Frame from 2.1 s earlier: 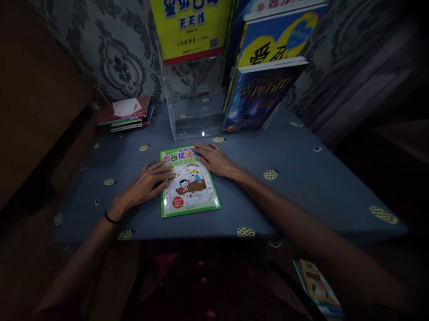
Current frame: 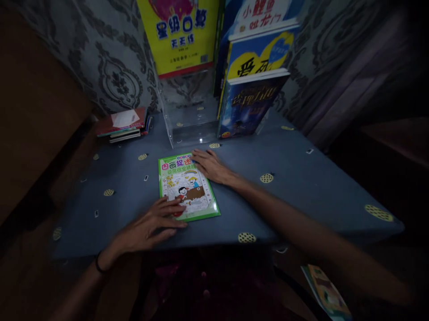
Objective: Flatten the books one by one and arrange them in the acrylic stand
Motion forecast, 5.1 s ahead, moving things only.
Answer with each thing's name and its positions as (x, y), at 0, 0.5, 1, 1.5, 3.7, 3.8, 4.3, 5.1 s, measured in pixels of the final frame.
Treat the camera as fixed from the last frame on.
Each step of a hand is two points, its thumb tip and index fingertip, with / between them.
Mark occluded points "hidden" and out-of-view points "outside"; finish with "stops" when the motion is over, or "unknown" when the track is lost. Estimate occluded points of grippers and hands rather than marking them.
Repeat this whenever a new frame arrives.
green-bordered picture puzzle book: (186, 186) (186, 186) (187, 190) (184, 179) (187, 159) (187, 158) (181, 151) outside
left hand: (175, 230)/(189, 223) (168, 205)/(176, 195) (165, 181)/(164, 169) (162, 169)/(163, 160) (162, 167)/(166, 156) (162, 167)/(164, 157) (163, 163)/(164, 152) (130, 12)/(134, 11)
right hand: (194, 164)/(187, 160) (181, 186)/(176, 175) (202, 189)/(192, 178) (202, 176)/(202, 158) (213, 164)/(206, 160) (212, 165)/(206, 161) (206, 156)/(200, 155) outside

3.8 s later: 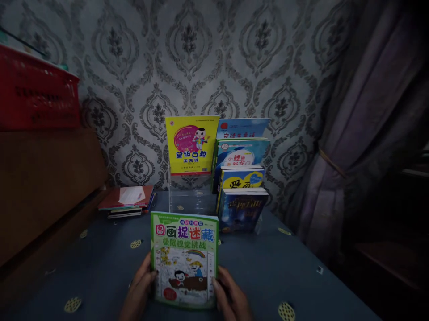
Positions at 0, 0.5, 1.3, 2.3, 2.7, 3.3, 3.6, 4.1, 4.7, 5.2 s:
green-bordered picture puzzle book: (184, 261) (181, 253) (189, 142) (189, 159) (192, 169) stops
left hand: (155, 270)/(159, 250) (158, 267)/(161, 249) (166, 156)/(168, 154) (171, 171)/(173, 169) (171, 167)/(170, 170) (171, 165)/(170, 163) (171, 165)/(170, 162) (171, 166)/(171, 165) (169, 166)/(171, 166) (170, 165)/(172, 171)
right hand: (213, 281)/(204, 268) (206, 269)/(200, 262) (213, 156)/(214, 161) (208, 170)/(206, 161) (208, 170)/(215, 147) (204, 182)/(199, 167) (203, 186)/(197, 171) (203, 186)/(198, 173) (200, 182)/(195, 170) (202, 183)/(198, 172)

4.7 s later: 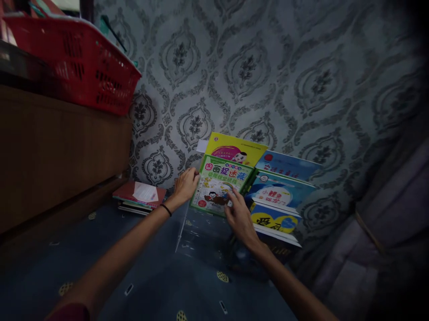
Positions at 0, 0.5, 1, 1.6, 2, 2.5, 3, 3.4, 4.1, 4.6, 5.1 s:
right hand: (226, 204)/(223, 190) (226, 205)/(224, 192) (226, 211)/(224, 196) (226, 211)/(223, 196) (228, 212)/(224, 198) (228, 214)/(224, 201) (227, 216)/(222, 204) (224, 215)/(221, 204) stops

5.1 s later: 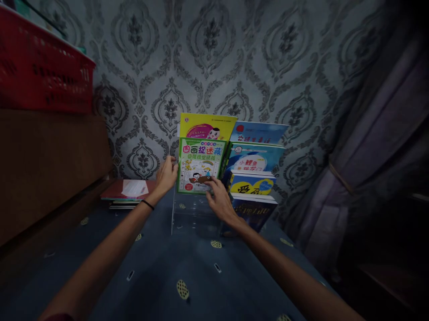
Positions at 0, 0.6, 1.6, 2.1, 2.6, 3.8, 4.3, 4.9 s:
orange-bordered picture puzzle book: (131, 189) (131, 189) (131, 189) (131, 190) (124, 201) (158, 303) (163, 302) (165, 299)
left hand: (175, 165)/(175, 161) (154, 197)/(157, 195) (140, 201)/(143, 191) (134, 203)/(140, 198) (123, 221)/(133, 215) outside (137, 273)/(142, 257) (134, 272)/(142, 255)
right hand: (207, 192)/(202, 184) (192, 248)/(179, 244) (182, 276)/(174, 276) (183, 277)/(173, 277) (182, 277)/(173, 277) (180, 275)/(172, 270) stops

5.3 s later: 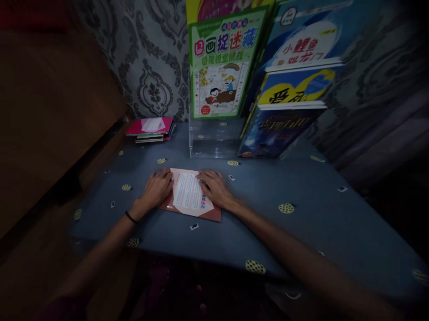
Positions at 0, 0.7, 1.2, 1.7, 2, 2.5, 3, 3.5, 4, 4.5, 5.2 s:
orange-bordered picture puzzle book: (191, 193) (191, 193) (186, 192) (185, 186) (189, 175) (184, 178) (188, 197) stops
left hand: (171, 180)/(173, 177) (180, 179)/(183, 174) (201, 217)/(202, 193) (194, 199)/(191, 201) (177, 171)/(174, 185) (153, 154)/(159, 158) (159, 176)/(158, 183) (159, 177)/(166, 173) stops
right hand: (200, 182)/(192, 179) (207, 177)/(200, 176) (215, 170)/(208, 167) (213, 166)/(210, 175) (228, 155)/(209, 169) (204, 186)/(199, 189) (200, 198)/(209, 206) (191, 183)/(191, 187) (160, 185)/(160, 172) (183, 177)/(178, 170) (195, 174)/(190, 168)

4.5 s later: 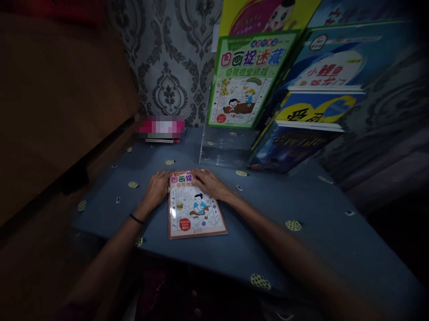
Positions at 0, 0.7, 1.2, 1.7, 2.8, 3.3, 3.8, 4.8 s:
left hand: (168, 179)/(175, 175) (167, 180)/(175, 174) (171, 186)/(173, 175) (170, 185)/(173, 176) (179, 181)/(184, 175) (199, 175)/(207, 170) (198, 175)/(207, 171) (207, 200)/(218, 202)
right hand: (192, 181)/(187, 173) (203, 180)/(198, 173) (204, 180)/(199, 173) (175, 211)/(167, 204) (177, 245)/(168, 238) (178, 246)/(169, 238) (213, 174)/(207, 166) (210, 176)/(203, 169)

